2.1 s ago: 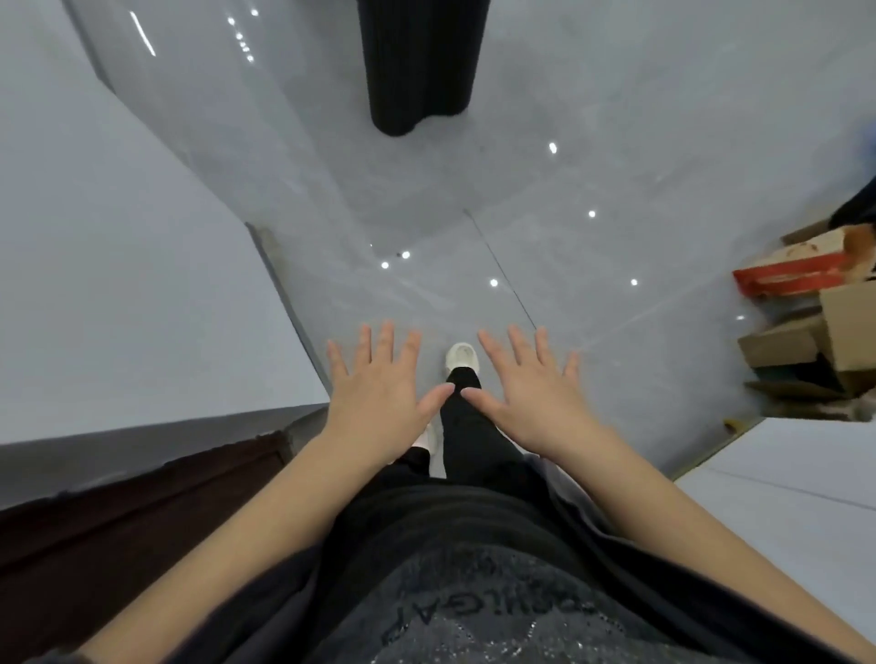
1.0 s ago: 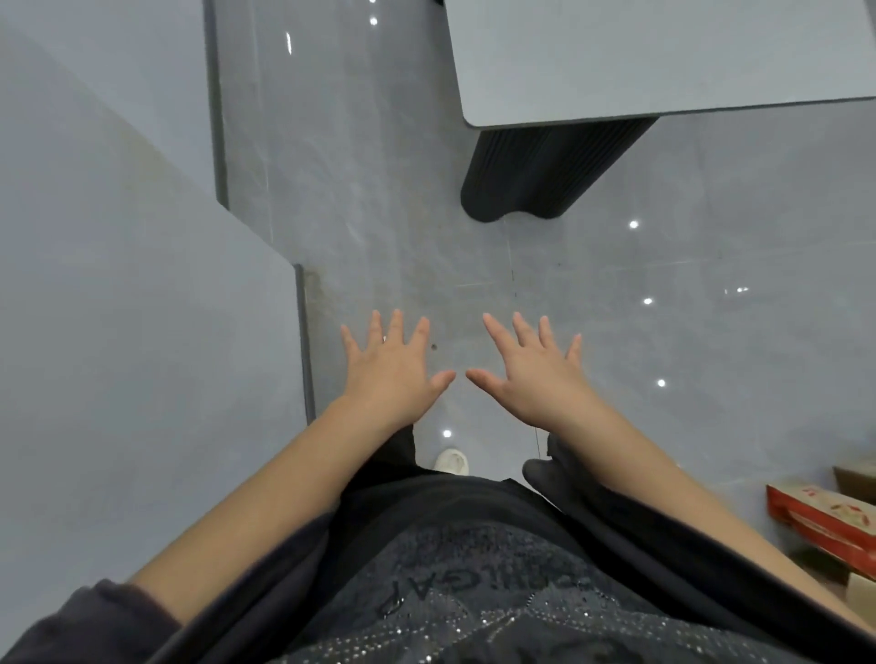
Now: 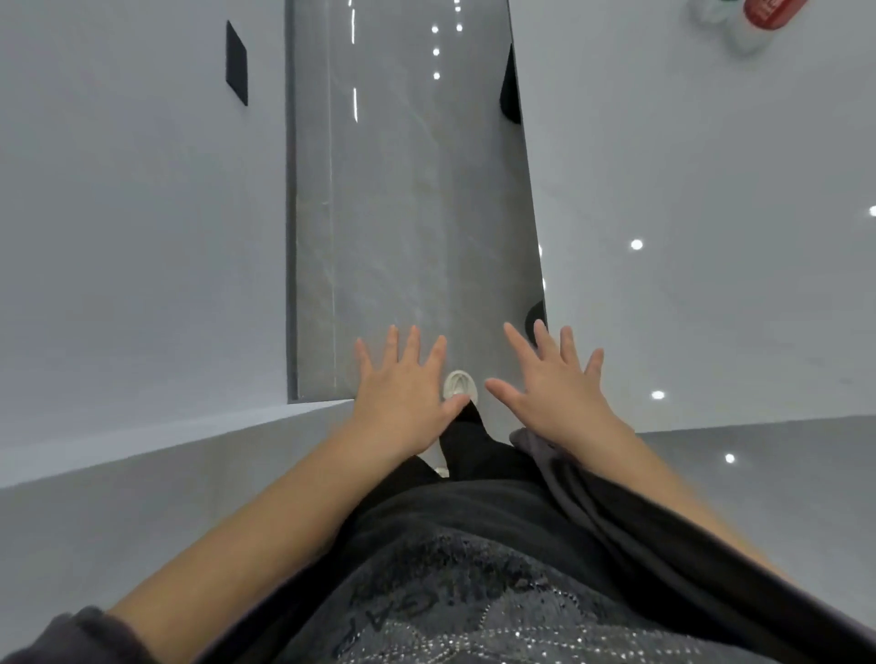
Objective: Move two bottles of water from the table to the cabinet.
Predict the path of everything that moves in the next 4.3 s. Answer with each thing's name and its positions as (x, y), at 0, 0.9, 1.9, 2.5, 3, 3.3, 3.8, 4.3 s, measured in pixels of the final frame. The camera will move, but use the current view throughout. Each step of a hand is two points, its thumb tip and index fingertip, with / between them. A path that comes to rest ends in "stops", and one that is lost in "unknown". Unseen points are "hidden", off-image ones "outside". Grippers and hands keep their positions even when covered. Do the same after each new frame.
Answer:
green-capped water bottle: (713, 8) (713, 8) (713, 8) (756, 8) outside outside outside outside
red-capped water bottle: (768, 16) (768, 16) (768, 16) (830, 16) (693, 32) (705, 36) (520, 33) outside
left hand: (467, 384)/(441, 326) (420, 77)/(430, 47) outside outside outside outside outside outside
right hand: (487, 373)/(510, 317) (464, 100)/(513, 87) outside/(758, 11) outside/(772, 27) (656, 15)/(687, 6) outside/(684, 38) (521, 1)/(526, 15) outside

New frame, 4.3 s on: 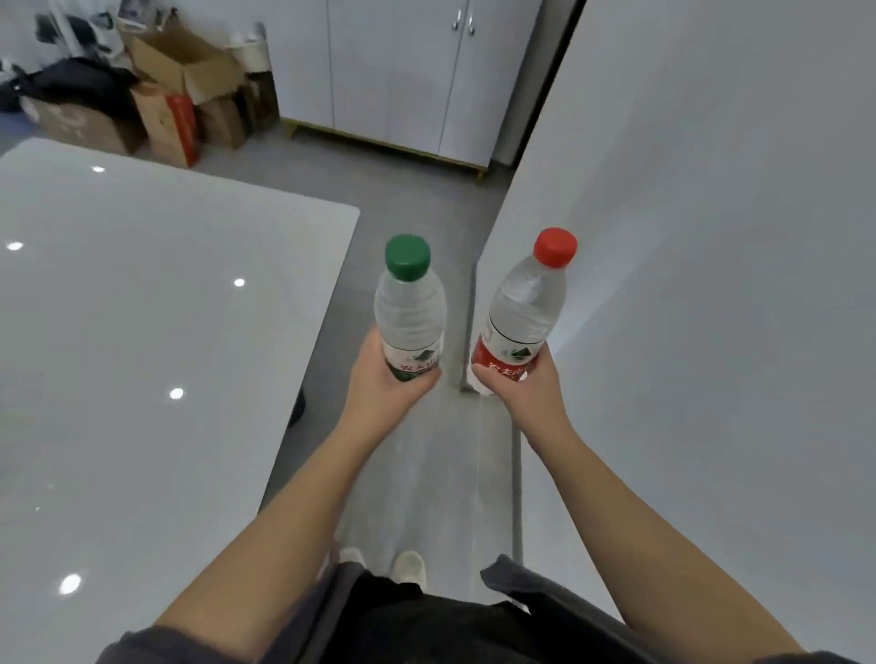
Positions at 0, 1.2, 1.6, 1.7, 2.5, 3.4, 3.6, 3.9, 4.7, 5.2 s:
green-capped water bottle: (409, 314) outside outside outside outside outside outside outside outside outside
red-capped water bottle: (520, 314) outside outside outside outside outside outside outside outside outside
left hand: (440, 372)/(417, 333) outside outside outside outside outside outside outside outside outside
right hand: (473, 369)/(505, 328) outside outside outside outside outside outside outside outside outside

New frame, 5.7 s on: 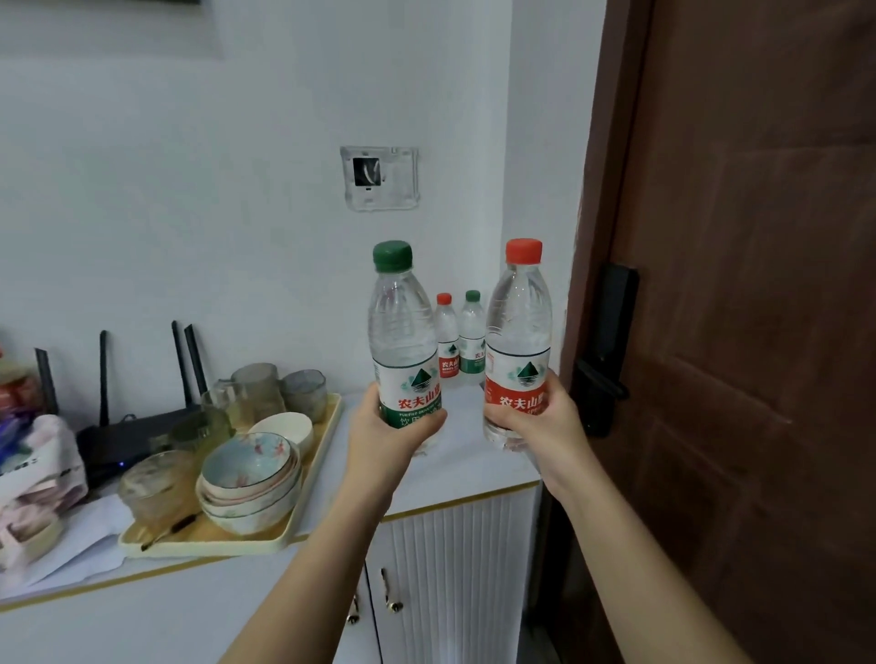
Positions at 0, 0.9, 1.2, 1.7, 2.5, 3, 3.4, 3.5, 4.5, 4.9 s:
green-capped water bottle: (405, 349) (441, 368) (443, 366) (445, 354) (452, 345) (450, 347) (450, 347) (450, 347) hidden hidden
red-capped water bottle: (517, 346) (484, 372) (484, 370) (480, 360) (481, 349) (480, 350) (480, 350) (480, 350) hidden hidden
left hand: (445, 416)/(416, 382) (459, 412)/(439, 396) (459, 411)/(442, 393) (460, 399)/(437, 380) (466, 387)/(443, 370) (457, 403)/(419, 380) (434, 473)/(384, 478) (428, 509)/(373, 521) outside unknown
right hand: (480, 411)/(511, 366) (470, 410)/(486, 383) (469, 406)/(483, 380) (470, 395)/(489, 376) (472, 385)/(494, 379) (482, 414)/(500, 393) (438, 468)/(426, 432) (428, 495)/(407, 457) outside unknown

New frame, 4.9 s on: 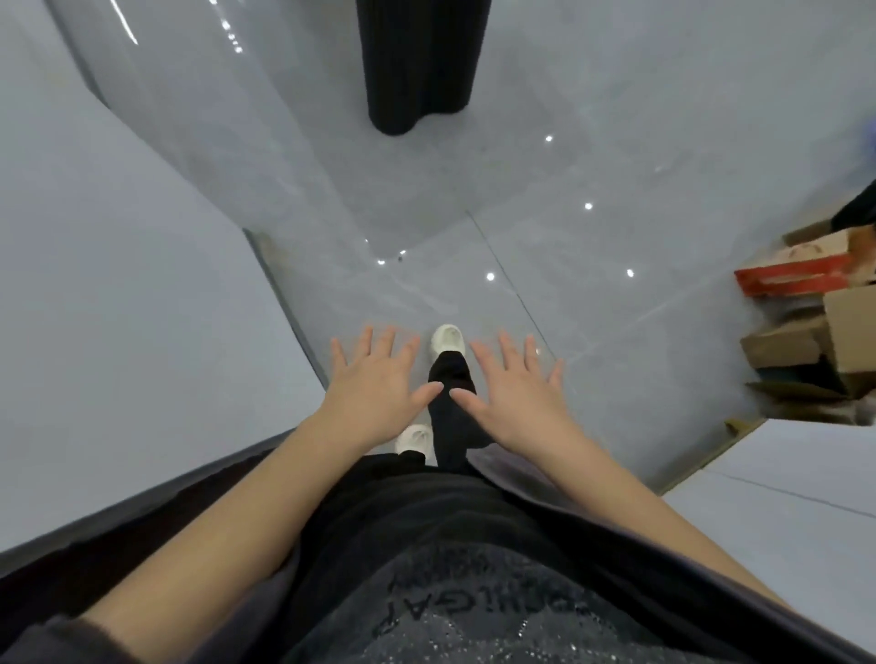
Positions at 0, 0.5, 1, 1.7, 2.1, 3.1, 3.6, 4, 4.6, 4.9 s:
left hand: (437, 377)/(414, 327) (439, 205)/(397, 178) (432, 133)/(391, 112) outside outside outside outside outside outside outside
right hand: (455, 383)/(475, 334) (456, 210)/(455, 171) (433, 132)/(432, 97) outside outside outside outside outside outside outside

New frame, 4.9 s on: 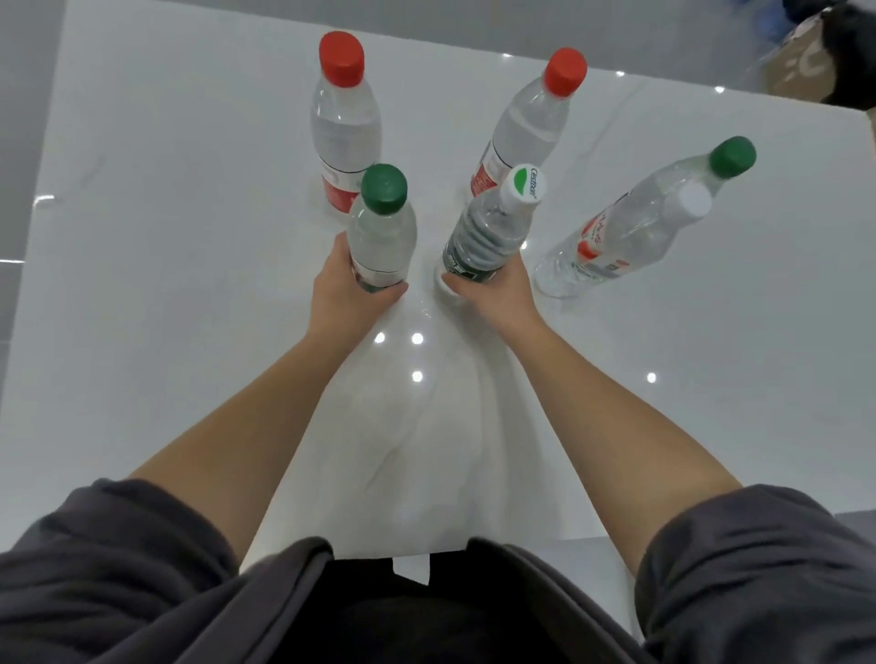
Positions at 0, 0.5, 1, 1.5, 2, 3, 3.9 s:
green-capped water bottle: (382, 233) (412, 312) (542, 432) outside hidden hidden outside
white-capped water bottle with dark green label: (489, 233) (514, 325) (673, 519) outside hidden hidden hidden
left hand: (407, 283)/(368, 238) (424, 361)/(407, 323) (583, 527)/(574, 480) outside unknown
right hand: (441, 276)/(469, 243) (459, 359)/(485, 333) (611, 529)/(641, 511) outside unknown

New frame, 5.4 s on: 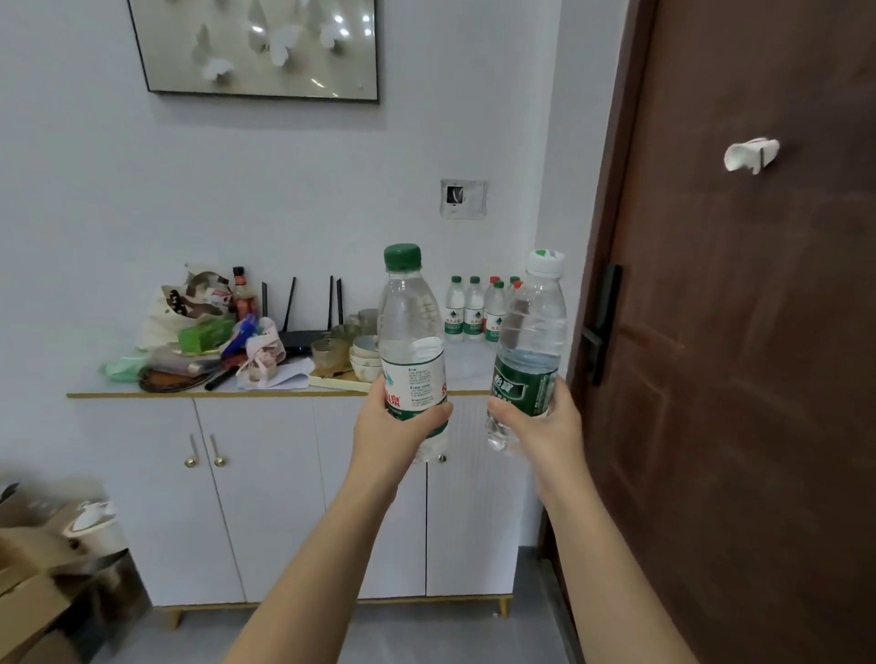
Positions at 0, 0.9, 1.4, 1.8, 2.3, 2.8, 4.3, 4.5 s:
green-capped water bottle: (412, 353) (435, 291) (455, 300) (465, 313) (462, 329) (457, 333) (455, 316) (454, 317)
white-capped water bottle with dark green label: (528, 353) (500, 291) (504, 302) (503, 316) (496, 330) (487, 332) (476, 315) (476, 315)
left hand: (450, 409)/(422, 375) (454, 322)/(439, 307) (467, 326)/(457, 315) (479, 334)/(467, 326) (476, 347)/(464, 338) (470, 354)/(456, 338) (466, 331)/(455, 320) (466, 333)/(456, 322)
right hand: (487, 403)/(518, 366) (476, 318)/(496, 301) (483, 322)/(502, 308) (487, 335)/(502, 322) (484, 350)/(496, 334) (480, 356)/(490, 338) (475, 336)/(481, 339) (476, 335)/(483, 340)

